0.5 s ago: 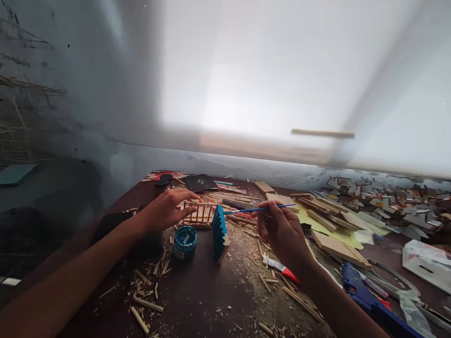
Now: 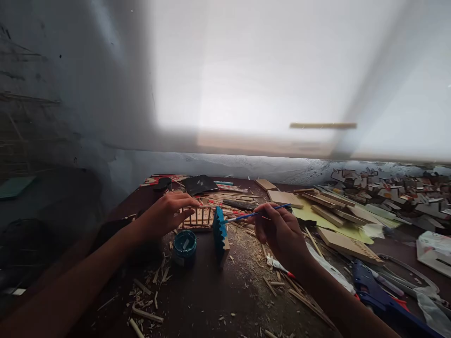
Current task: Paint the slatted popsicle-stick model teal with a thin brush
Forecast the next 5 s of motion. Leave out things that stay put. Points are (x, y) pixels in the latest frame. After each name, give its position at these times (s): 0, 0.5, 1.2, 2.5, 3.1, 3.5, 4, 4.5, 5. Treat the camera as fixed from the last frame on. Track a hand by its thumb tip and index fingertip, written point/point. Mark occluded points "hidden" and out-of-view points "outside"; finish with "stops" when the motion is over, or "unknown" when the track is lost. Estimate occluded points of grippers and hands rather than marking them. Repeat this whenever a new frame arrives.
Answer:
left hand: (194, 210)/(201, 210) (193, 211)/(201, 208) (197, 213)/(205, 208) (200, 218)/(205, 209) stops

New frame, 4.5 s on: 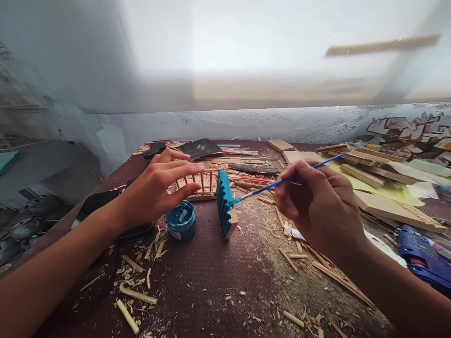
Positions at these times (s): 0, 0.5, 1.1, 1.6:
thin blue paintbrush: (288, 179) (283, 181) (282, 180) (277, 183)

